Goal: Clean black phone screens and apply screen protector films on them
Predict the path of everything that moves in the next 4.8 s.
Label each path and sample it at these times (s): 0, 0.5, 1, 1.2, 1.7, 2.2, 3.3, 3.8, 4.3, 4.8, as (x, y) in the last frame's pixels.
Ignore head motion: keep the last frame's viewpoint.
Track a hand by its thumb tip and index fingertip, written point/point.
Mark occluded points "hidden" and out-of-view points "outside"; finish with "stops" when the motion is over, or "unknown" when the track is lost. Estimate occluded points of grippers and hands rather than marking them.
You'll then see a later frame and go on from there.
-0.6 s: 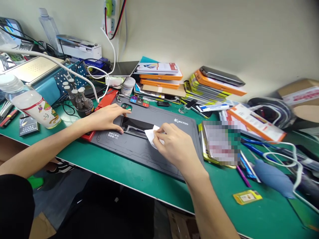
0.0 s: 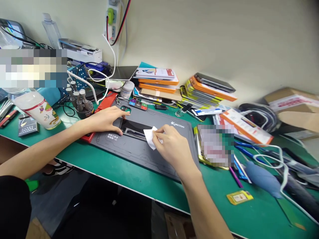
white cleaning wipe: (150, 136) (147, 136) (130, 130) (123, 126) (148, 135) (124, 126) (150, 133) (132, 126) (149, 135) (124, 135)
right hand: (154, 133)/(152, 139) (152, 134)/(148, 139) (133, 129)/(131, 133) (125, 126)/(125, 130) (153, 134)/(149, 134) (129, 125)/(128, 127) (155, 134)/(149, 133) (140, 130)/(135, 128) (154, 145)/(147, 132) (126, 144)/(121, 132)

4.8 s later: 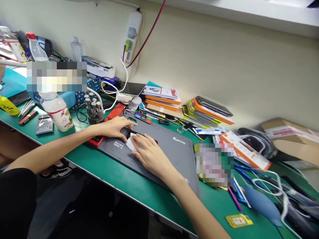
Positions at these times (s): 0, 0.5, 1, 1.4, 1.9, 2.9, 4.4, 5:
white cleaning wipe: (131, 143) (153, 153) (167, 139) (166, 138) (154, 136) (148, 135) (181, 141) (181, 141)
left hand: (128, 140)/(138, 126) (127, 116)/(121, 124) (126, 115)/(113, 124) (128, 119)/(114, 127) (128, 120)/(116, 129) (129, 121)/(116, 129) (133, 127)/(131, 128) (132, 127)/(132, 128)
right hand: (131, 152)/(127, 140) (163, 157)/(155, 153) (169, 139)/(168, 135) (166, 141)/(164, 137) (153, 140)/(150, 140) (147, 139)/(142, 140) (159, 147)/(154, 142) (157, 148)/(154, 141)

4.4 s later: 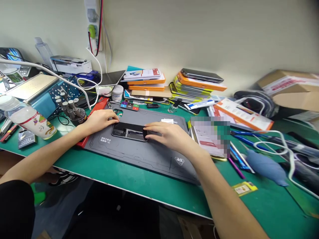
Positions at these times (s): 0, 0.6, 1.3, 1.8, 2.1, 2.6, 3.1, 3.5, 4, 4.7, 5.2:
left hand: (117, 121)/(117, 122) (117, 121)/(118, 122) (112, 107)/(114, 116) (112, 105)/(113, 122) (114, 105)/(114, 121) (109, 104)/(113, 123) (124, 136)/(124, 130) (122, 139)/(123, 132) stops
right hand: (147, 135)/(142, 131) (145, 136)/(142, 130) (146, 138)/(142, 137) (146, 139)/(142, 139) (148, 140)/(142, 137) (149, 141)/(141, 137) (148, 141)/(141, 136) (148, 140)/(141, 136) (148, 140)/(142, 137) (149, 138)/(144, 138) (148, 139)/(142, 125)

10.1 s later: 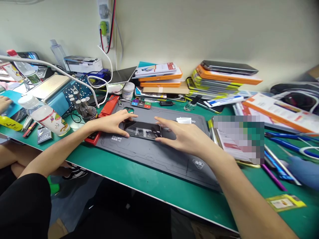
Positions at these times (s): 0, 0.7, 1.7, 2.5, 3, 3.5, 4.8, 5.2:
left hand: (130, 137)/(139, 117) (129, 136)/(139, 116) (128, 136)/(140, 115) (128, 133)/(136, 117) (126, 132)/(136, 116) stops

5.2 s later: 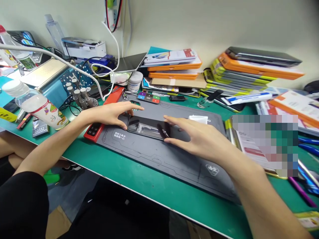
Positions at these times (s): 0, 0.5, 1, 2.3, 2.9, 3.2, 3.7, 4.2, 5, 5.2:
left hand: (128, 129)/(143, 109) (127, 131)/(141, 112) (129, 131)/(143, 111) (134, 132)/(143, 111) (130, 133)/(135, 116) stops

